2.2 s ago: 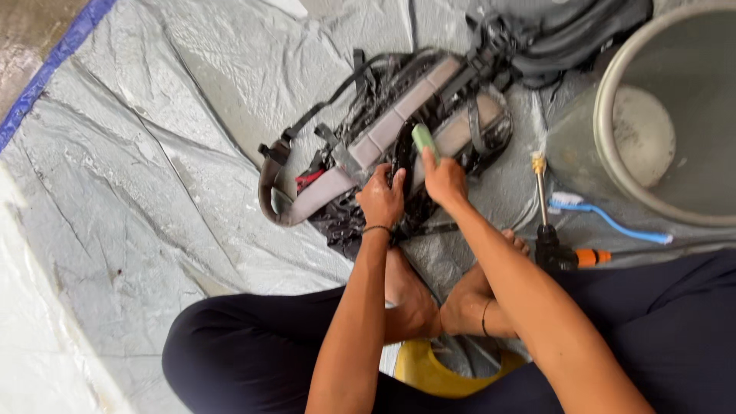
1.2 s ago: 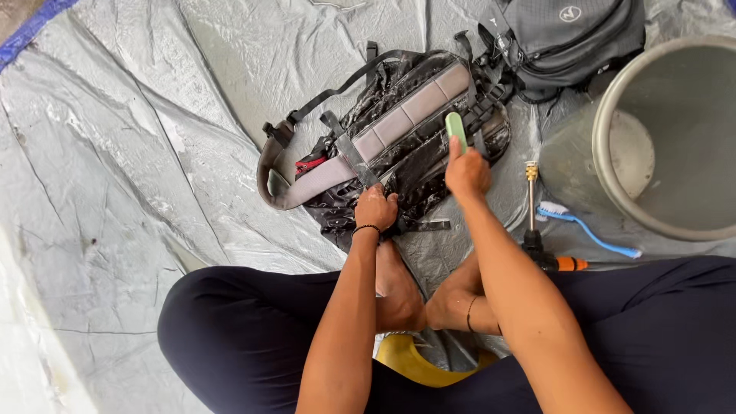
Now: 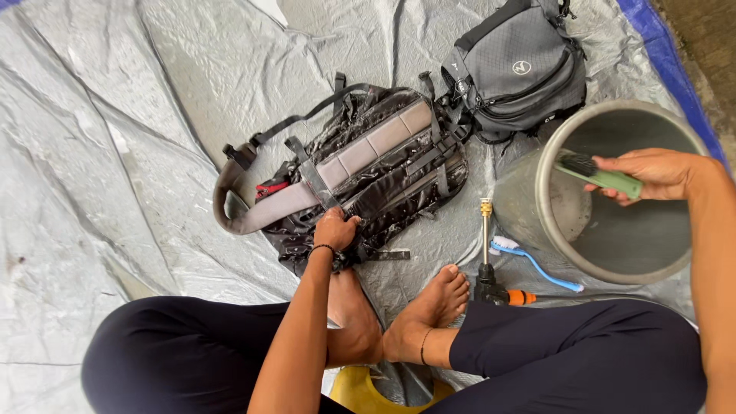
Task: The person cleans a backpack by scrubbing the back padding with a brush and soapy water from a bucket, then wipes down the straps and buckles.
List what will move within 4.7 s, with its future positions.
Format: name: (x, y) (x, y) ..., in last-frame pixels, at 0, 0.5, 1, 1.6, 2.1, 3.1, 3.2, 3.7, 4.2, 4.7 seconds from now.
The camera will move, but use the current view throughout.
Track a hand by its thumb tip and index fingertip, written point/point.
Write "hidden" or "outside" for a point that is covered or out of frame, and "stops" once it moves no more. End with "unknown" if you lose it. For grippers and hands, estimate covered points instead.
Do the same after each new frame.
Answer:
green scrub brush: (600, 176) (617, 168) (639, 157) (388, 202) (391, 195) (417, 180) (413, 179) (439, 158) (372, 217) (403, 195)
black backpack with gray padded straps: (368, 173) (370, 174) (364, 175) (366, 169) (367, 171) (364, 176) (365, 174) (365, 171) (376, 174) (387, 181)
right hand: (591, 166)/(582, 199) (518, 180)/(514, 195) (643, 159)/(614, 151) (401, 222)/(411, 216) (393, 213)/(415, 216) (411, 202)/(436, 184) (413, 197)/(435, 181) (429, 170)/(451, 185) (369, 230)/(386, 234) (393, 201)/(407, 219)

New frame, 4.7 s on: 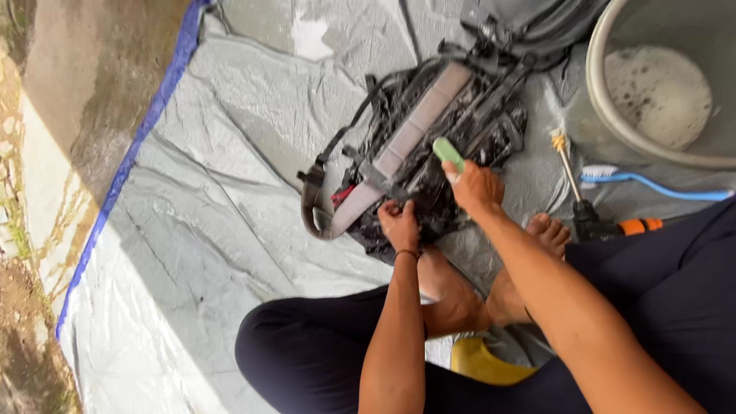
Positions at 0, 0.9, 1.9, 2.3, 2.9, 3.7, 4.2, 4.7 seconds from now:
green scrub brush: (451, 156) (420, 189) (412, 191) (398, 209) (410, 194) (452, 139) (419, 190) (458, 162)
black backpack with gray padded straps: (431, 149) (422, 144) (417, 145) (417, 143) (411, 144) (411, 144) (413, 153) (420, 146)
left hand: (412, 201)/(394, 203) (390, 209)/(392, 209) (373, 218)/(385, 219) (370, 217)/(383, 216) (379, 200)/(382, 193) (401, 179)/(405, 205) (409, 206)/(394, 214) (421, 187)/(407, 177)
right hand: (441, 166)/(464, 179) (421, 207)/(447, 203) (414, 210)/(438, 195) (401, 218)/(422, 212) (412, 217)/(434, 207) (441, 147)/(467, 163) (417, 203)/(446, 205) (448, 170)/(463, 189)

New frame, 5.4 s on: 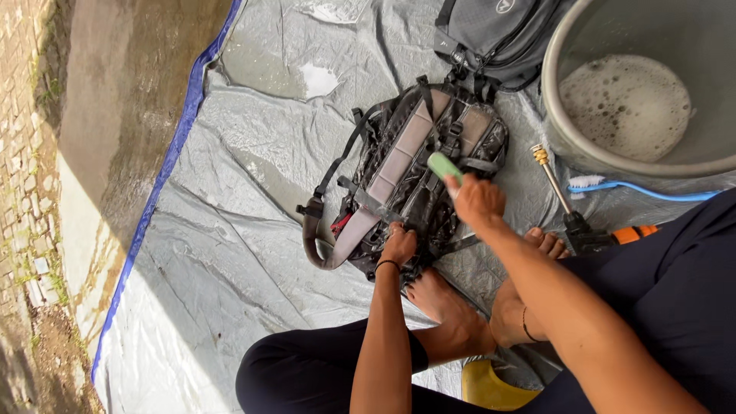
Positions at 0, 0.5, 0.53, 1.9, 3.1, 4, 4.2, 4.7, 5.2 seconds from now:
green scrub brush: (446, 170) (425, 190) (420, 204) (464, 42) hidden (615, 41) (580, 45) (415, 194) (423, 161)
black backpack with gray padded straps: (419, 175) (415, 179) (417, 178) (397, 186) (394, 189) (388, 194) (397, 193) stops
left hand: (415, 231)/(403, 231) (418, 227)/(403, 227) (418, 229)/(403, 227) (413, 233)/(395, 203) (456, 135)/(440, 132) (428, 164)/(423, 171) (438, 196)/(440, 190) (441, 228)/(402, 219) (433, 239)/(407, 239)
right hand: (444, 183)/(465, 194) (424, 205)/(452, 211) (422, 216)/(449, 217) (469, 71)/(500, 72) (583, 142)/(586, 133) (626, 51)/(620, 63) (583, 30)/(601, 72) (420, 205)/(441, 192) (429, 172)/(453, 166)

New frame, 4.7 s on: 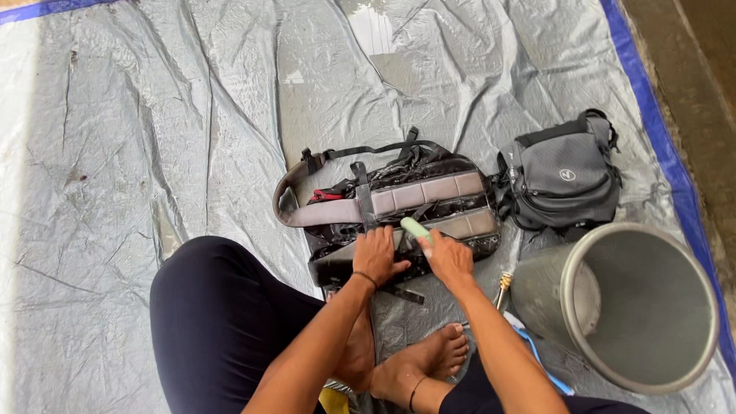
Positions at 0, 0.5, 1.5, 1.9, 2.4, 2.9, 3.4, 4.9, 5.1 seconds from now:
green scrub brush: (417, 231) (441, 214) (433, 218) (442, 216) (413, 235) (424, 234) (420, 228) (413, 244) (446, 224)
left hand: (411, 272)/(389, 238) (394, 273)/(373, 255) stops
right hand: (417, 243)/(434, 247) (440, 226)/(456, 238) (440, 219)/(455, 238) (440, 219)/(467, 232) (410, 252)/(434, 248) (423, 250)/(445, 252) (420, 247)/(443, 244) (415, 265)/(435, 266) (440, 248)/(459, 254)

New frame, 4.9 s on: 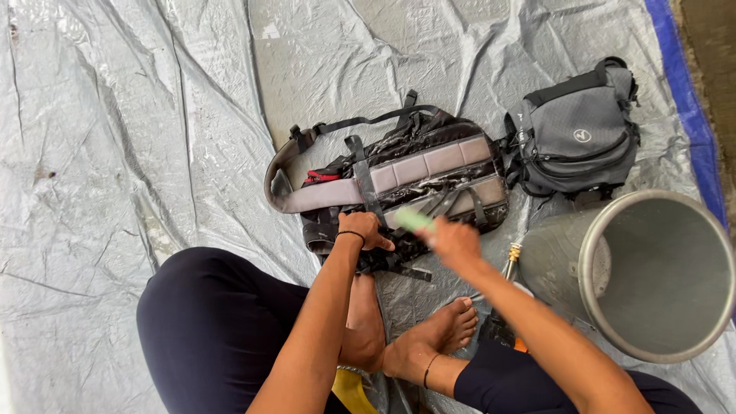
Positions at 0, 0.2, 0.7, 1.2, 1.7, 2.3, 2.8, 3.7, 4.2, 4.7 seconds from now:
green scrub brush: (415, 221) (449, 198) (469, 173) hidden hidden (626, 249) (403, 223) (455, 207) (469, 226) (474, 229)
left hand: (394, 250)/(377, 233) (396, 253)/(377, 235) (397, 250)/(375, 234) (406, 238)/(376, 235) (411, 238)/(406, 226) (387, 212)/(387, 218) (401, 239)/(385, 231) (385, 237)/(370, 239) (384, 233)/(370, 235) (378, 220)/(372, 236)
right hand: (418, 243)/(439, 242) (443, 224)/(463, 228) (468, 195)/(495, 197) unknown

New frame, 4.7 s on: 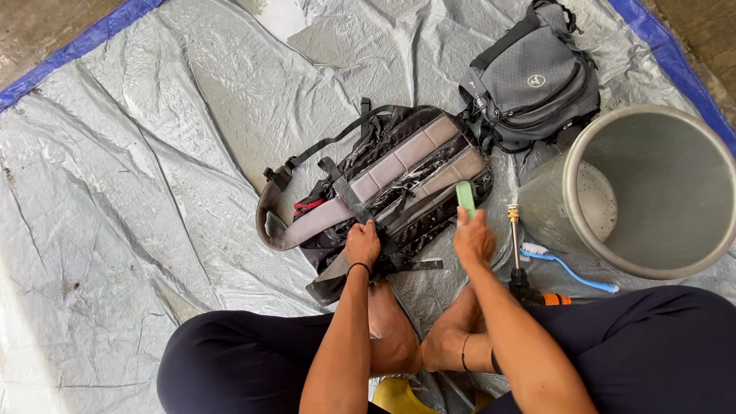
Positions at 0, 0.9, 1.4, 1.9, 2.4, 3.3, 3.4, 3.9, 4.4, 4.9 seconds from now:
green scrub brush: (466, 200) (391, 226) (388, 229) (395, 226) (446, 204) (460, 218) (457, 216) (466, 206) (475, 202) (476, 208)
left hand: (371, 224)/(371, 240) (371, 224)/(369, 239) (371, 223)/(369, 237) (372, 226)/(370, 239) (372, 225)/(368, 238) (379, 243)/(384, 238) (389, 257)/(385, 240) (377, 248)/(377, 252) (379, 241)/(382, 256) (383, 246)/(381, 259)
right hand: (457, 213)/(468, 225) (393, 241)/(414, 234) (391, 240)/(405, 244) (401, 240)/(416, 247) (438, 226)/(449, 233) (448, 229)/(459, 242) (449, 228)/(461, 241) (456, 220)/(467, 235) (467, 217)/(475, 233) (468, 219)/(476, 234)

